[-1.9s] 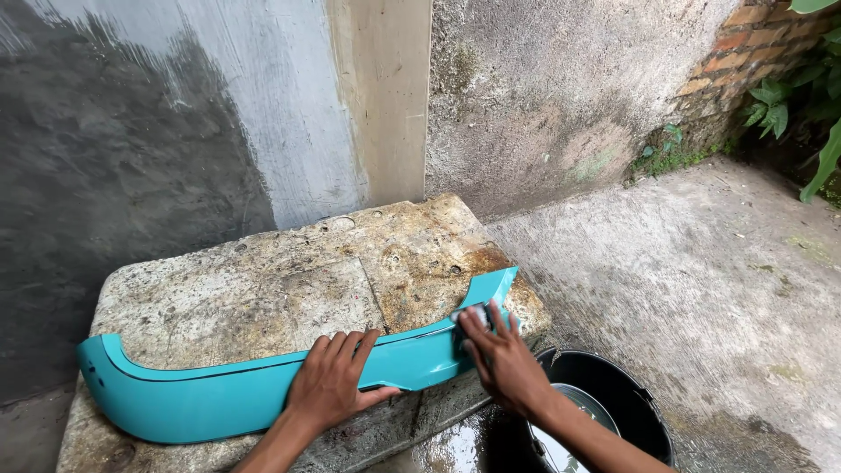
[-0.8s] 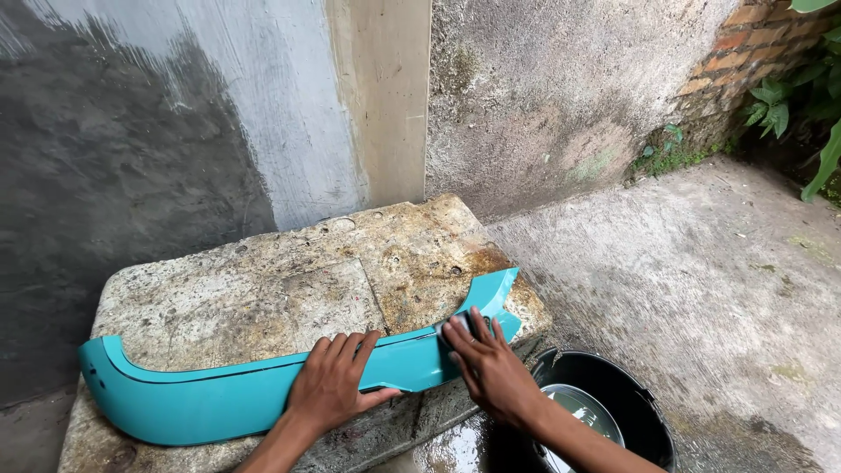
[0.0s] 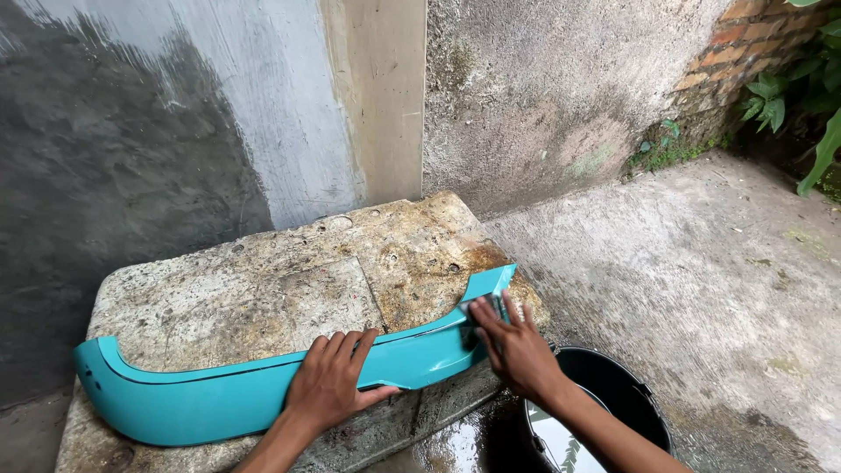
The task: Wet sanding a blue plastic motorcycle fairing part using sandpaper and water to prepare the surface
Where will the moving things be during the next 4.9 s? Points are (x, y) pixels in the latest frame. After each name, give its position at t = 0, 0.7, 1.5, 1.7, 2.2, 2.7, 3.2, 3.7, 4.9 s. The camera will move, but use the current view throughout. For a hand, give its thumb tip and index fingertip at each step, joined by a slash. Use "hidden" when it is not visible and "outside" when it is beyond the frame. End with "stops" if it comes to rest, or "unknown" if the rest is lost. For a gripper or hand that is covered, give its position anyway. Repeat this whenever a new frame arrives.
small piece of sandpaper: (484, 307) (478, 314) (486, 307) (484, 310) (486, 310) (493, 308) (490, 309) (493, 308) (468, 318)
right hand: (476, 334)/(470, 302) (466, 341)/(459, 310) (481, 330)/(473, 298) (475, 334)/(467, 303) (478, 333)/(472, 301) (484, 331)/(480, 299) (482, 334)/(479, 301) (484, 333)/(483, 301) (464, 349)/(461, 314)

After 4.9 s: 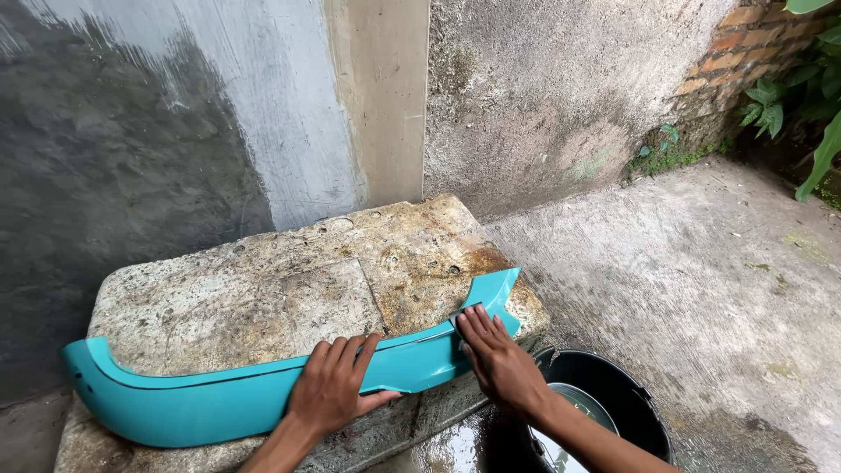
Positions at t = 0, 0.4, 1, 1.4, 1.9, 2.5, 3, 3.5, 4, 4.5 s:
small piece of sandpaper: (468, 318) (490, 299) (468, 323) (476, 318) (476, 318) (461, 331) (465, 327) (466, 327) (474, 320) (492, 299)
right hand: (464, 349)/(461, 314) (482, 330)/(483, 296) (469, 358)/(461, 321) (477, 348)/(470, 313) (474, 352)/(469, 316) (469, 362)/(456, 326) (474, 354)/(463, 321) (478, 356)/(461, 323) (489, 347)/(468, 320) (497, 323)/(486, 303)

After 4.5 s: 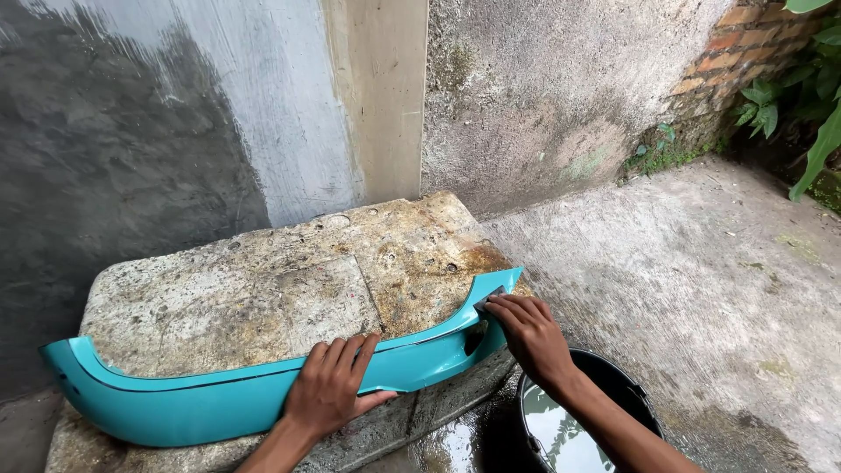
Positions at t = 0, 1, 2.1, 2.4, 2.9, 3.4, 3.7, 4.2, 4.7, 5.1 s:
small piece of sandpaper: (490, 300) (475, 318) (468, 316) (468, 316) (467, 320) (462, 326) (492, 295) stops
left hand: (397, 393)/(369, 332) (398, 394)/(371, 331) (399, 394)/(365, 349) (396, 393)/(370, 340) stops
right hand: (495, 323)/(484, 303) (480, 344)/(464, 323) (476, 347)/(460, 322) (472, 348)/(458, 322) (471, 351)/(457, 327) (469, 356)/(453, 333) (498, 322)/(486, 301) (497, 321)/(488, 300) (498, 321)/(488, 300) (504, 318)/(488, 295)

